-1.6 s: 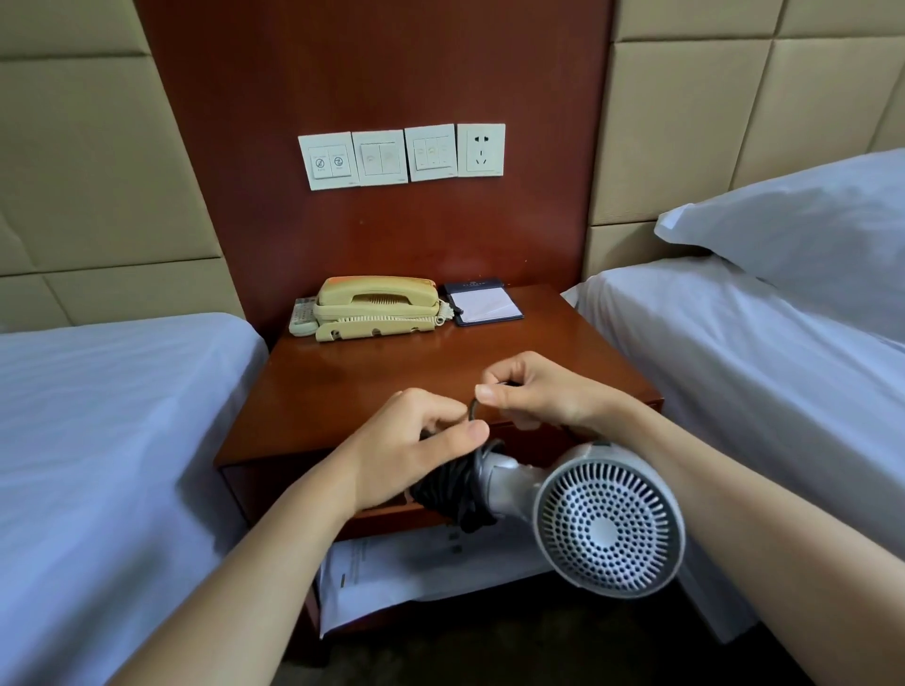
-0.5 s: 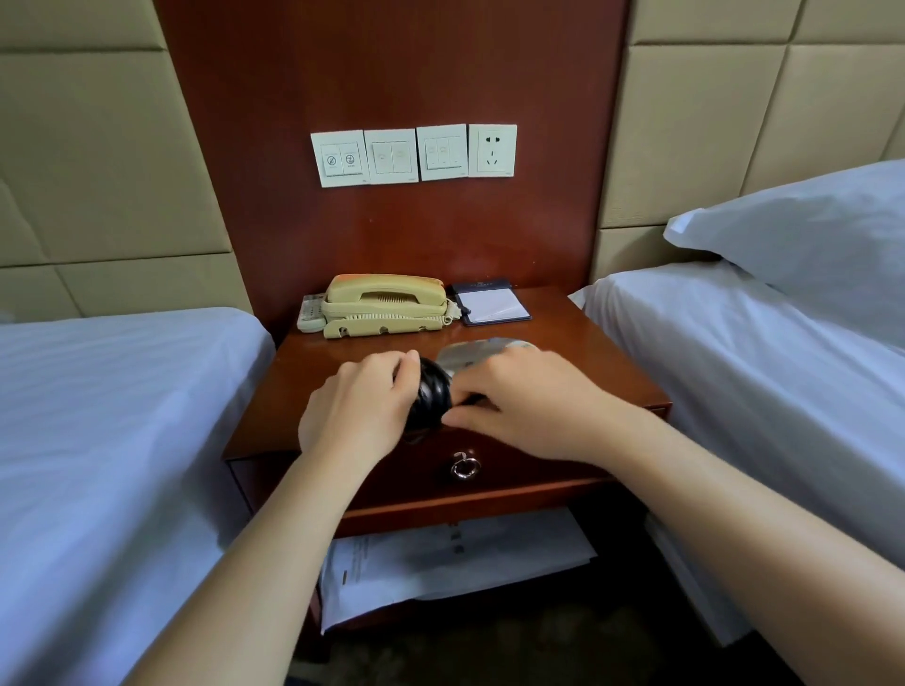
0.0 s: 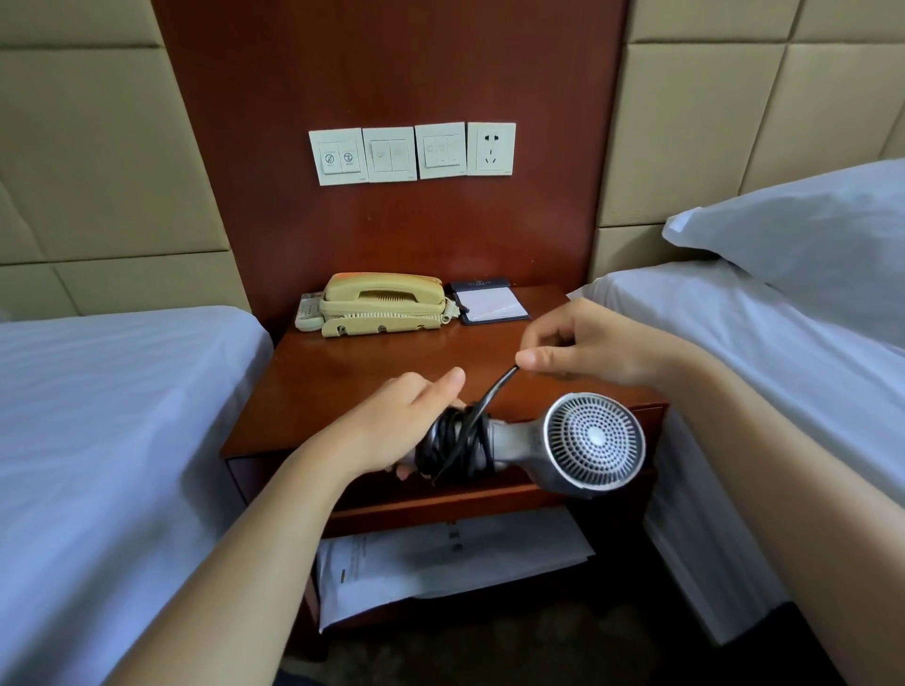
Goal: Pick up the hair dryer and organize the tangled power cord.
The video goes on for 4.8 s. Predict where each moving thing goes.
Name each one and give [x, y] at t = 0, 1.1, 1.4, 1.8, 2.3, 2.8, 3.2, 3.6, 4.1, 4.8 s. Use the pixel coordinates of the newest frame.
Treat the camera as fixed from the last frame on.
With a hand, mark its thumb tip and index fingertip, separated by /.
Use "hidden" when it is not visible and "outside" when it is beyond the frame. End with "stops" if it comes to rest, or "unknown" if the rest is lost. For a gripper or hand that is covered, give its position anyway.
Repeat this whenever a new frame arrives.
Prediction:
silver hair dryer with black cord: [523, 444] [436, 299] [442, 334] [439, 325] [462, 324] [465, 329] [471, 349] [474, 344] [481, 347] [482, 338]
left hand: [469, 365]/[456, 444] [402, 309]/[470, 352] [462, 348]/[445, 351] [441, 356]/[462, 360] [453, 343]/[480, 361] [458, 351]/[478, 354] [458, 372]/[465, 384] [460, 365]/[470, 368] [461, 359]/[469, 366] [467, 359]/[475, 359]
right hand: [512, 358]/[534, 377] [465, 361]/[470, 352] [465, 354]/[464, 342] [483, 339]/[478, 343] [492, 326]/[482, 319] [478, 335]/[463, 356] [483, 354]/[492, 397] [482, 349]/[480, 372] [489, 348]/[513, 380] [501, 336]/[524, 375]

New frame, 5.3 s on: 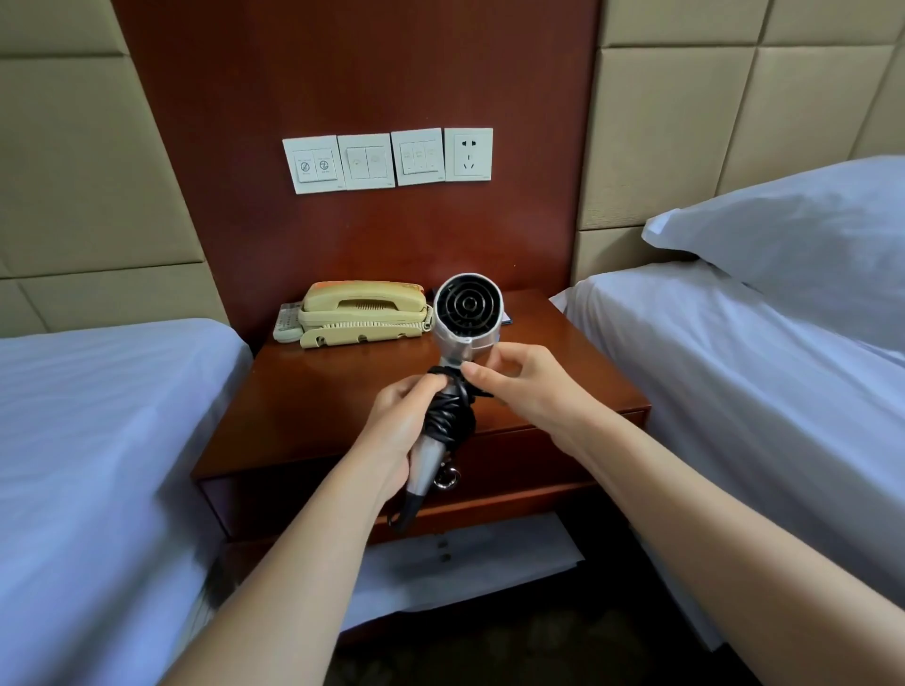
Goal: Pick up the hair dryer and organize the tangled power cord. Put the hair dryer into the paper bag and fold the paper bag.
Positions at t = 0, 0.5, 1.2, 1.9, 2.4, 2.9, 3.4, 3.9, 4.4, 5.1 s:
silver hair dryer with black cord: [457, 359] [454, 357] [465, 358] [460, 360] [463, 350] [458, 339] [422, 331] [496, 346] [518, 361] [520, 369]
left hand: [446, 376]/[460, 384] [449, 372]/[448, 380] [454, 378]/[452, 380] [461, 377]/[458, 393] [465, 363]/[460, 382] [463, 350]/[473, 367] [423, 337]/[434, 347] [468, 351]/[509, 357] [480, 384]/[504, 381] [449, 465]/[451, 485]
right hand: [460, 362]/[492, 385] [460, 372]/[471, 379] [474, 381]/[484, 391] [472, 370]/[486, 394] [482, 362]/[476, 364] [476, 348]/[475, 357] [446, 364]/[450, 322] [483, 375]/[509, 337] [512, 366]/[521, 375] [505, 371]/[517, 381]

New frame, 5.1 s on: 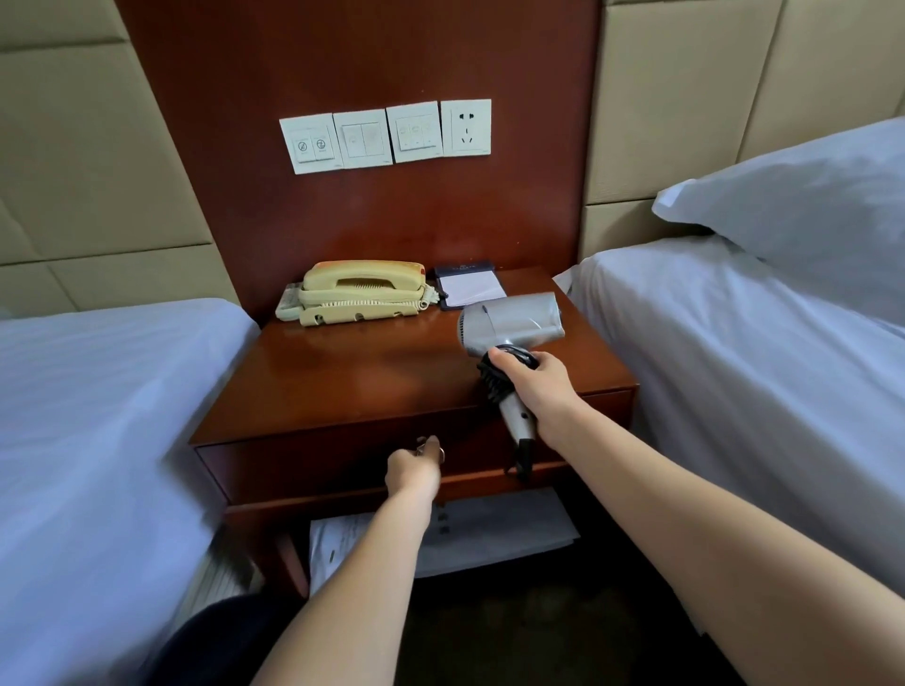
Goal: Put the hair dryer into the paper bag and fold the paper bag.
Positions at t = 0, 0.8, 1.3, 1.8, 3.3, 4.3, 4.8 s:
silver hair dryer with black cord: [506, 347] [483, 316] stops
white paper bag with gold logo: [447, 535] [447, 535] [447, 535] [447, 535] [427, 579] [171, 160] [243, 307]
left hand: [433, 439]/[436, 459] [415, 432]/[413, 464] [396, 550]/[402, 578] [397, 587]/[391, 613] [270, 508]/[253, 497] outside [127, 373]/[124, 373]
right hand: [484, 347]/[503, 358] [495, 343]/[518, 330] [484, 533]/[478, 533] [472, 572]/[492, 574] [504, 497]/[505, 528] [231, 163]/[271, 216] [386, 320]/[399, 328]

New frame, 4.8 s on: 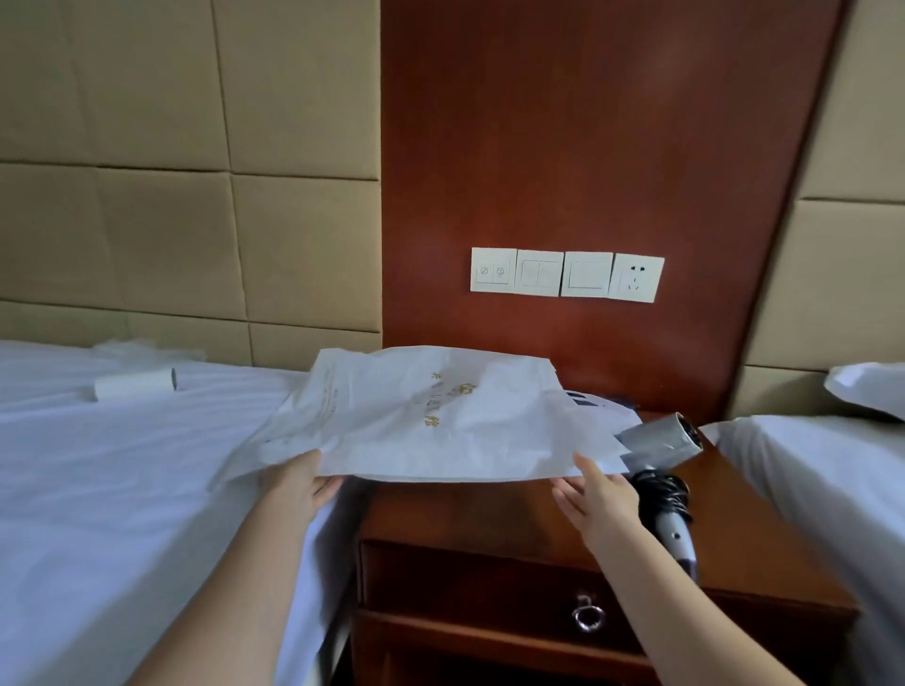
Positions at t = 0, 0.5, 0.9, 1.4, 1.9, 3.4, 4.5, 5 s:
silver hair dryer with black cord: [655, 474] [655, 474] [655, 474] [655, 474] [655, 474] [677, 457] [590, 488] [541, 458]
white paper bag with gold logo: [431, 413] [437, 424] [432, 452] [426, 489] [413, 511] [391, 487] [614, 536] [658, 525]
left hand: [324, 453]/[313, 448] [443, 481]/[346, 460] [565, 453]/[562, 480] [555, 518]/[572, 530] [571, 531]/[565, 531] [488, 451]/[477, 482] [651, 382]/[603, 420] [653, 309]/[601, 363]
right hand: [568, 458]/[574, 467] [569, 498]/[581, 520] [565, 562]/[566, 570] [593, 493]/[568, 473] [602, 558]/[587, 545] [664, 458]/[663, 464] [571, 467]/[566, 485] [514, 442]/[521, 461]

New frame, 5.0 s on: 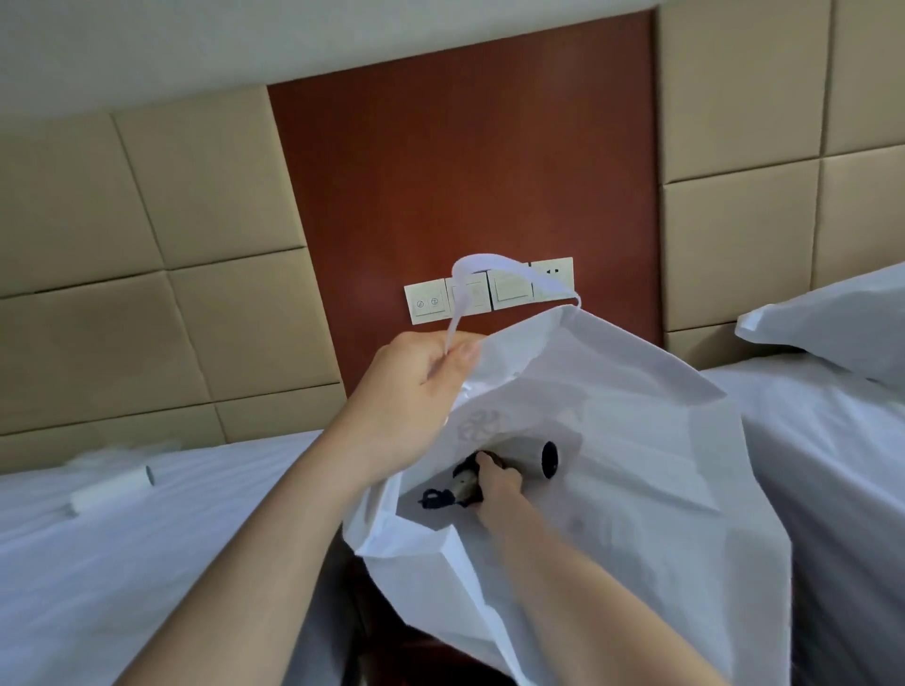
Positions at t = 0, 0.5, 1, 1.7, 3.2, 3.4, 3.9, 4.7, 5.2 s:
silver hair dryer with black cord: [492, 463] [494, 493] [499, 555] hidden hidden hidden hidden hidden hidden
white paper bag with gold logo: [552, 495] [531, 483] [530, 615] [524, 612] [524, 613] [518, 577] [472, 465] [468, 481] [468, 478]
left hand: [477, 337]/[476, 379] [444, 360]/[459, 384] [492, 464]/[449, 507] [455, 652]/[415, 631] outside [366, 648]/[384, 655] [322, 492]/[343, 469] [423, 484]/[392, 469] [418, 490]/[381, 476]
right hand: [469, 454]/[483, 469] [457, 476]/[455, 474] [559, 618]/[521, 597] [661, 590]/[686, 594] [699, 602]/[672, 568] [682, 522]/[654, 490] [606, 409]/[584, 407] [507, 453]/[505, 431] [518, 456]/[520, 443]

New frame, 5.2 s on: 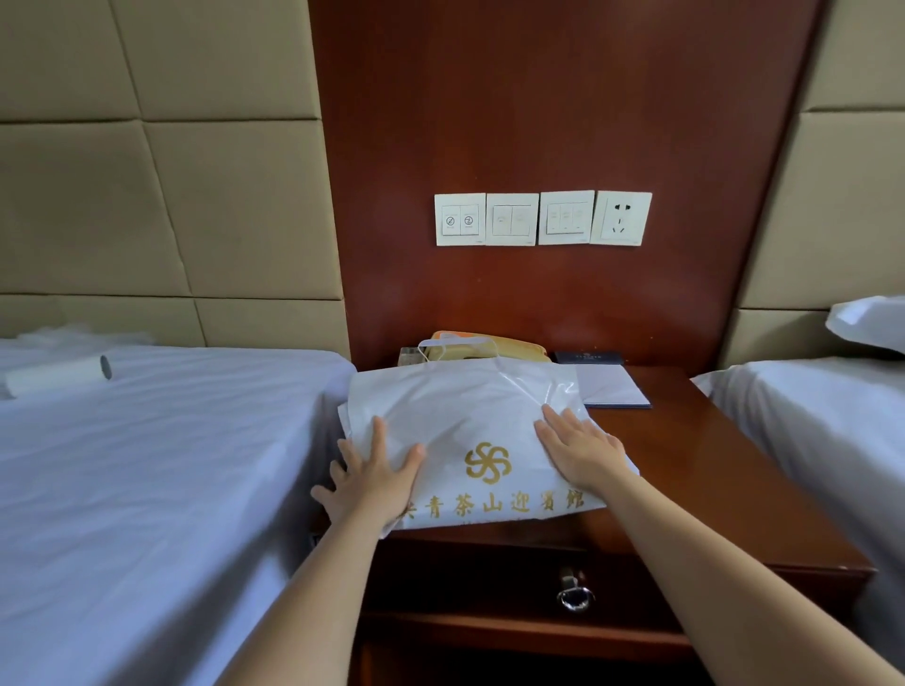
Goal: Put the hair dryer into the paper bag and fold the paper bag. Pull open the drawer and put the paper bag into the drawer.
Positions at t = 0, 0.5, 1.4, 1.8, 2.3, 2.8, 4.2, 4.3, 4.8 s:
white paper bag with gold logo: [478, 438] [475, 442] [475, 442] [475, 442] [475, 442] [477, 438] outside outside outside
wooden drawer with ring pull: [573, 588] [573, 588] [574, 642] outside outside stops
left hand: [416, 442]/[373, 416] [475, 534]/[473, 504] [510, 666]/[497, 607] outside outside [402, 435]/[360, 408] [415, 660]/[411, 676] [433, 674]/[419, 673] [464, 638]/[437, 620]
right hand: [543, 423]/[545, 408] [624, 530]/[626, 562] outside outside outside [564, 417]/[590, 415] outside outside [782, 677]/outside

